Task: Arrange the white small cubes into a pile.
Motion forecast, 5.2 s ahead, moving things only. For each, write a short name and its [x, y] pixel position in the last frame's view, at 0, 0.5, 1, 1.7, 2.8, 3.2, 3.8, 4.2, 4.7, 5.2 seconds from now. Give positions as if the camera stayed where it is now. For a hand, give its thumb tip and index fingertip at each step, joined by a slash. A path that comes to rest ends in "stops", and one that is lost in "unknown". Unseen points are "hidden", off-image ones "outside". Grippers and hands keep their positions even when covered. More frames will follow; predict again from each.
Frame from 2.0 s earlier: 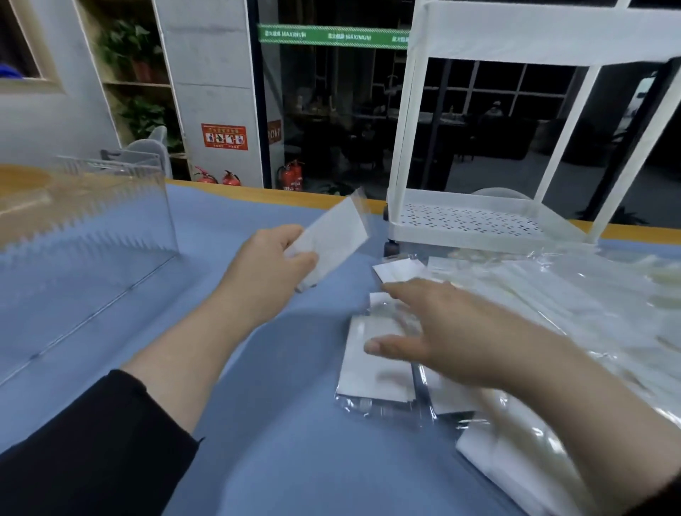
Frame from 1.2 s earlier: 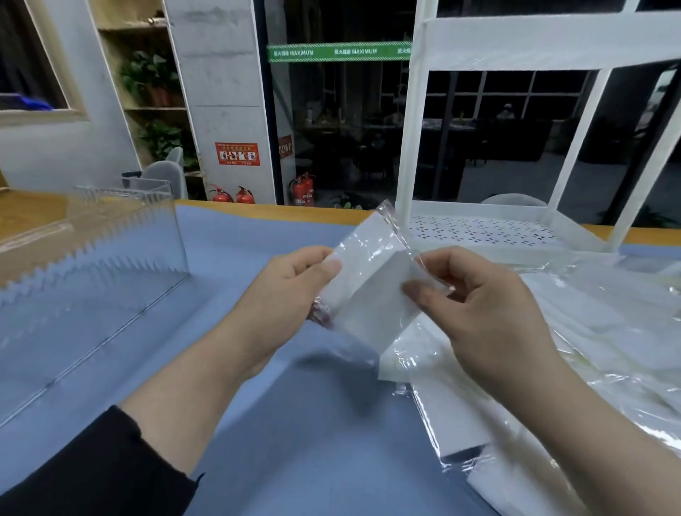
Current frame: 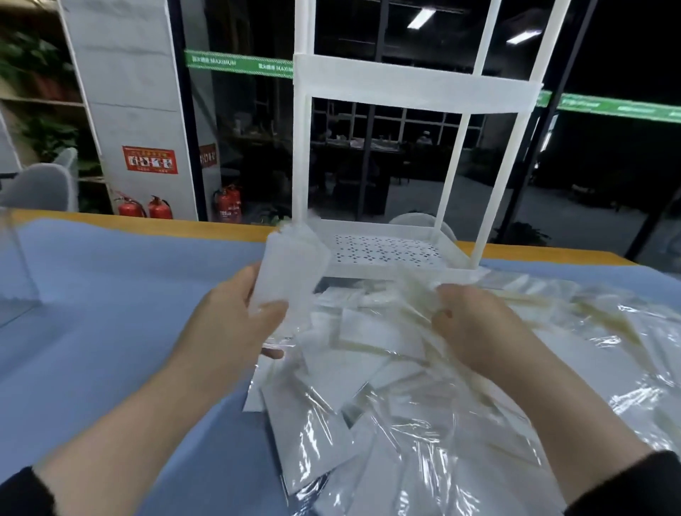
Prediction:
stack of white plastic-wrapped packets: [289, 271] [338, 286] [297, 269] [156, 323] [177, 324] [181, 291] [166, 285] [213, 321] [218, 310] [198, 310]
left hand: [282, 299]/[295, 276] [314, 283]/[340, 278] [304, 276]/[308, 268] [78, 240]/[114, 297] [141, 275]/[154, 293] [107, 250]/[126, 270] [173, 282]/[174, 269] [222, 335]/[225, 330] [227, 320]/[231, 310] [213, 296]/[219, 292]
right hand: [440, 312]/[446, 321] [376, 280]/[363, 267] [304, 290]/[297, 268] [183, 346]/[180, 313] [194, 328]/[189, 294] [212, 299]/[203, 279] [322, 351]/[329, 319] [289, 492]/[304, 339] [337, 365]/[343, 309] [345, 235]/[344, 232]

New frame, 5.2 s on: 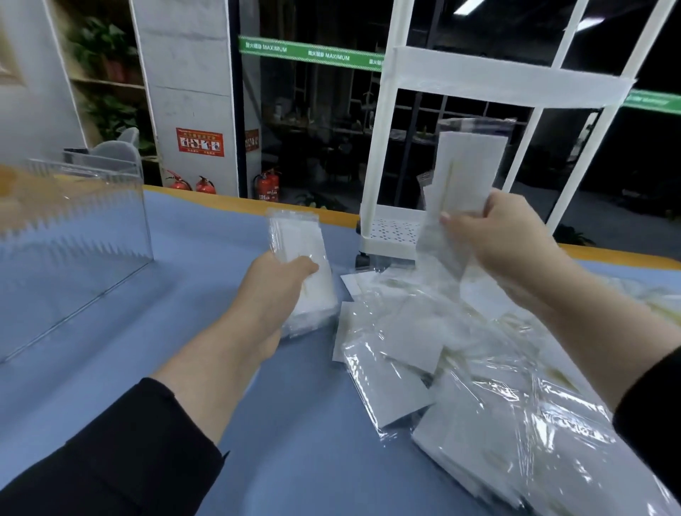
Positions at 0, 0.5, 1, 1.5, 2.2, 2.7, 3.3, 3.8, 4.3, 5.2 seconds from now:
stack of white plastic-wrapped packets: [304, 271] [325, 286] [303, 267] [319, 264] [306, 269] [294, 255] [384, 287] [346, 281] [333, 260] [255, 311]
left hand: [320, 261]/[320, 258] [346, 278]/[351, 274] [318, 239]/[330, 245] [323, 237]/[331, 243] [311, 280]/[307, 273] [311, 253]/[310, 249] [402, 282]/[400, 273] [360, 276]/[351, 255] [341, 251]/[342, 242] [211, 254]/[220, 269]
right hand: [441, 214]/[438, 212] [376, 239]/[367, 240] [367, 241]/[355, 258] [333, 277]/[330, 286] [381, 382]/[350, 322] [414, 231]/[416, 238] [441, 244]/[440, 242] [435, 223]/[429, 231] [366, 246]/[359, 227] [258, 313]/[262, 258]

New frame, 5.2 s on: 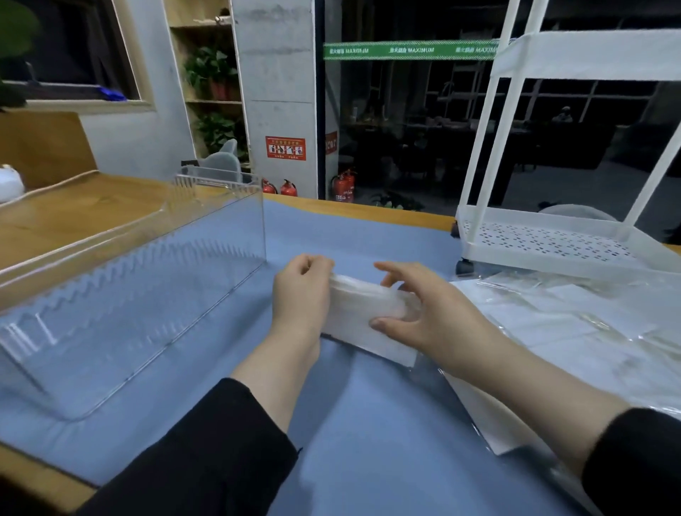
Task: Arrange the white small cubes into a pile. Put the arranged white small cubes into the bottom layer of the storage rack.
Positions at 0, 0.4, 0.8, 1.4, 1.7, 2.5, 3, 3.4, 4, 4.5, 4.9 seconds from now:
stack of white plastic-wrapped packets: [367, 317] [375, 325] [404, 283] [565, 231] [543, 202] [477, 223] [475, 222] [473, 222] [485, 220] stops
left hand: [327, 260]/[334, 274] [344, 275]/[362, 285] [389, 252]/[378, 251] [436, 194]/[444, 198] [437, 215]/[449, 206] [454, 201]/[469, 203] [463, 201]/[472, 198] [456, 193]/[466, 190] [436, 184]/[443, 195] [526, 254]/[526, 265] [628, 388]/[560, 319]
right hand: [372, 320]/[375, 265] [374, 330]/[375, 290] [419, 300]/[415, 283] [574, 245]/[604, 255] [549, 206]/[558, 215] [473, 199]/[470, 221] [477, 213]/[477, 223] [487, 214]/[482, 222] [541, 196]/[524, 199] [616, 392]/[558, 304] [578, 369]/[552, 307]

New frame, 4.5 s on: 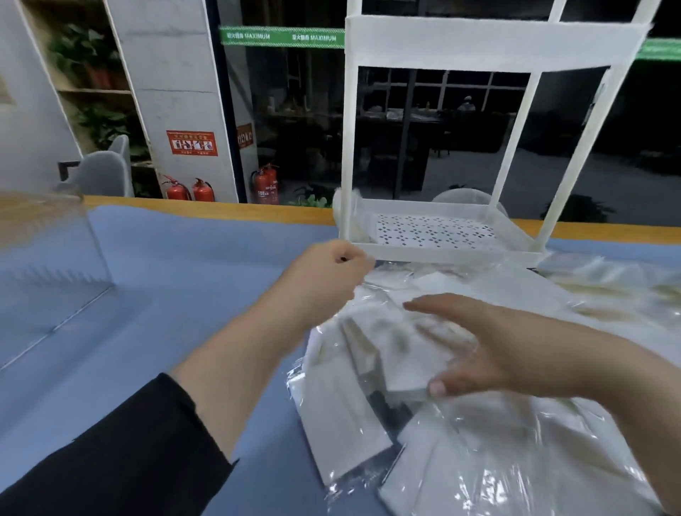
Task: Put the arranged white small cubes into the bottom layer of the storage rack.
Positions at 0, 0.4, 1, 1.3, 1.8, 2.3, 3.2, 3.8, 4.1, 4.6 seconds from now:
stack of white plastic-wrapped packets: [399, 346] [413, 348] [410, 273] [410, 295] [409, 304] [399, 308] [398, 328] [409, 315] [402, 293] [608, 404]
left hand: [369, 253]/[371, 264] [443, 388]/[410, 314] [392, 282]/[372, 288] [415, 303]/[397, 259] [381, 243]/[370, 207] [375, 245]/[383, 278] [381, 263]/[387, 293] [395, 306]/[396, 302] [375, 279]/[377, 283] [538, 356]/[540, 364]
right hand: [429, 396]/[397, 304] [417, 368]/[397, 305] [441, 279]/[450, 293] [413, 322]/[442, 320] [432, 304]/[442, 306] [427, 299]/[431, 308] [407, 329]/[402, 307] [420, 297]/[424, 269] [482, 248]/[473, 207] outside

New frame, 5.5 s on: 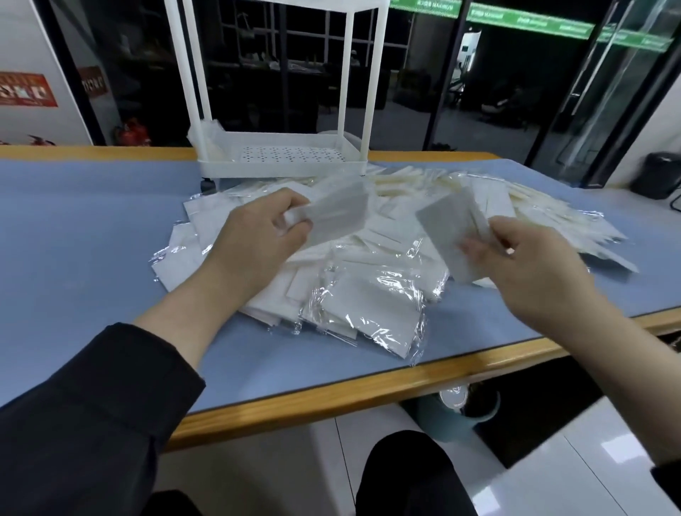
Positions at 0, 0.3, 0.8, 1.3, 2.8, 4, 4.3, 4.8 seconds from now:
stack of white plastic-wrapped packets: [332, 213] [303, 202] [299, 199] [295, 205] [250, 178] [248, 170] [281, 195] [286, 186]
white plastic-wrapped packet: [458, 232] [565, 287] [565, 287] hidden hidden hidden hidden hidden
left hand: [307, 221]/[309, 212] [278, 206]/[282, 196] [275, 205]/[278, 199] [268, 209]/[272, 190] [239, 188]/[223, 165] [244, 182]/[223, 151] [238, 153]/[256, 169] [275, 203]/[267, 178]
right hand: [463, 241]/[489, 266] [364, 329]/[372, 299] [352, 327]/[357, 239] [378, 227]/[347, 207] [347, 263]/[318, 225] [321, 190]/[330, 185] [311, 175]/[322, 170] [296, 196]/[309, 137]

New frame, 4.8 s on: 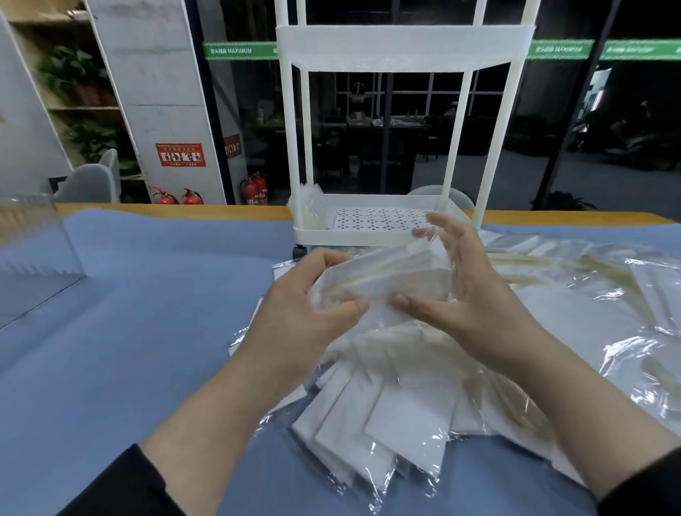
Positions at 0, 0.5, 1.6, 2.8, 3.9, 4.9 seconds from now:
stack of white plastic-wrapped packets: [383, 282] [391, 305] [333, 257] [323, 249] [385, 294] [87, 305]
left hand: [366, 302]/[361, 273] [386, 326]/[372, 277] [323, 272]/[314, 256] [316, 264]/[293, 237] [400, 282]/[378, 266] [25, 267]/[95, 267]
right hand: [394, 298]/[417, 221] [400, 325]/[408, 251] [433, 324]/[418, 272] [476, 240]/[463, 243] [418, 257]/[421, 258] [111, 302]/[84, 230]

